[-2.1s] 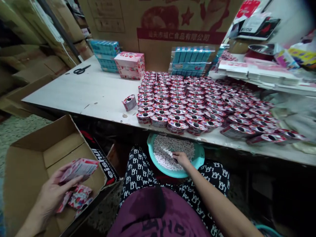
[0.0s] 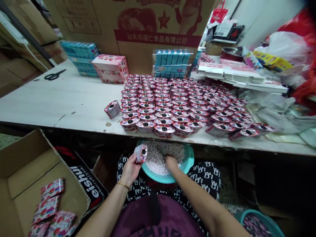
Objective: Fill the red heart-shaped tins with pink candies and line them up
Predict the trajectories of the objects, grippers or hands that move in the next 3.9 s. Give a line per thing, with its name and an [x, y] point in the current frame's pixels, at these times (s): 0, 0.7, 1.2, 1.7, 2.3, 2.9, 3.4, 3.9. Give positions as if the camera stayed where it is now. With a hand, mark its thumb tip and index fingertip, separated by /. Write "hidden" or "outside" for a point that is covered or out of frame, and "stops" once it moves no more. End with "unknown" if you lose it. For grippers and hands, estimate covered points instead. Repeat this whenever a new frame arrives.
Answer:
narrow metal scoop: [162, 154] [162, 155] [169, 153] [167, 160] [164, 162] [167, 161] [168, 158] [159, 158]
red and pink candy tin: [141, 153] [149, 155] [148, 156] [147, 153] [113, 114] stops
red and pink candy tin: [60, 224] [60, 224] [60, 224] [60, 224] [60, 224] [60, 224] outside [73, 192]
left hand: [137, 155]/[138, 152] [146, 156]/[147, 152] [145, 157]/[146, 154] [145, 159]/[149, 156] [101, 114]/[108, 113] [59, 209]/[56, 198] outside/[55, 235] [77, 199]/[70, 186]
right hand: [167, 162]/[162, 159] [175, 157]/[170, 158] [183, 156]/[177, 156] [178, 163]/[174, 164] [169, 169]/[165, 166] [176, 163]/[175, 165] [179, 161]/[175, 160] [164, 165]/[160, 163]

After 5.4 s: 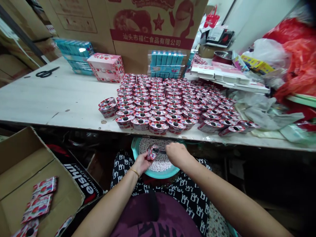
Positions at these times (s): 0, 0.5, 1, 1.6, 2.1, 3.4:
narrow metal scoop: hidden hidden [155, 153] [160, 150] [163, 150] [162, 160]
red and pink candy tin: [152, 153] [132, 154] [131, 152] [147, 151] [147, 151] [137, 151]
left hand: [148, 152]/[149, 150] [126, 154]/[129, 153] [130, 152]/[131, 151] [144, 151]/[145, 150] [144, 152]/[144, 150] [133, 154]/[135, 150]

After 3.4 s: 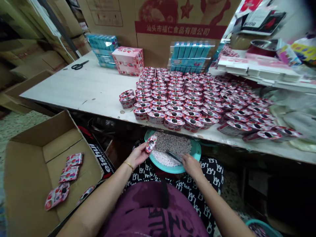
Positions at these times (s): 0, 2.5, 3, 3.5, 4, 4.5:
narrow metal scoop: [174, 157] [177, 146] [165, 152] [179, 147] [170, 143] [166, 148]
red and pink candy tin: [151, 144] [126, 98] stops
red and pink candy tin: [69, 173] [61, 161] [145, 146] [161, 143] [161, 147] [150, 140]
left hand: [147, 145]/[149, 142] [63, 160]/[62, 155] [147, 151]/[145, 140] [159, 140]/[159, 139] [159, 143]/[160, 141] [148, 140]/[148, 138]
right hand: [183, 160]/[179, 157] [181, 155]/[179, 154] [171, 157]/[168, 155] [189, 152]/[184, 152] [176, 143]/[177, 145] [172, 156]/[170, 156]

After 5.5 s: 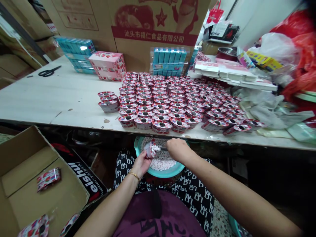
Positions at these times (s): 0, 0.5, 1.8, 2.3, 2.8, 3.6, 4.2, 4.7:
narrow metal scoop: [163, 149] [167, 147] hidden [155, 157] [158, 152] [162, 150] [170, 151] [156, 156]
red and pink candy tin: [150, 150] [153, 150] [112, 110] stops
red and pink candy tin: [36, 228] [36, 228] outside [17, 224] [133, 154] [152, 151] [149, 148] [137, 147]
left hand: [146, 150]/[147, 146] [149, 152]/[150, 150] [51, 205]/[38, 205] [32, 216]/[24, 215] [128, 157]/[127, 147] [151, 156]/[154, 150] [146, 153]/[149, 146] [139, 151]/[137, 144]

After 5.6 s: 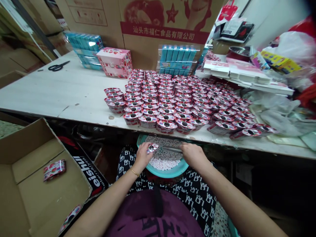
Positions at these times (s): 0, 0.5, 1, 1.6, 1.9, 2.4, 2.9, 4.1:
narrow metal scoop: [172, 149] [167, 157] [168, 151] [166, 151] [165, 148] [159, 145] [169, 152] [156, 158]
red and pink candy tin: [152, 148] [142, 147] [152, 150] [150, 151] [144, 149] [143, 147] [115, 111] [116, 108]
red and pink candy tin: [71, 218] [71, 218] [71, 218] [71, 218] [71, 218] [71, 218] hidden [63, 203]
left hand: [151, 152]/[153, 145] [141, 151]/[142, 144] [152, 154]/[154, 147] [154, 155]/[153, 146] [146, 153]/[146, 144] [146, 151]/[145, 143] [116, 115]/[113, 107] [64, 198]/[62, 191]
right hand: [182, 150]/[179, 152] [178, 157]/[173, 157] [185, 154]/[175, 150] [184, 153]/[174, 148] [181, 151]/[173, 145] [177, 149]/[168, 143] [183, 159]/[178, 153] [160, 161]/[156, 159]

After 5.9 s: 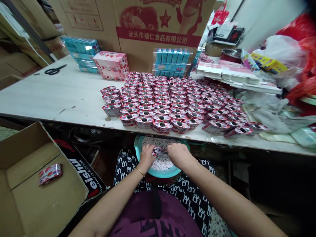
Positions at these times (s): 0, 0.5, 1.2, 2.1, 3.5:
red and pink candy tin: [155, 151] [140, 149] [149, 150] [144, 150] [118, 117]
left hand: [153, 155]/[156, 149] [141, 152]/[140, 145] [147, 153]/[150, 146] [140, 155]/[145, 147] unknown

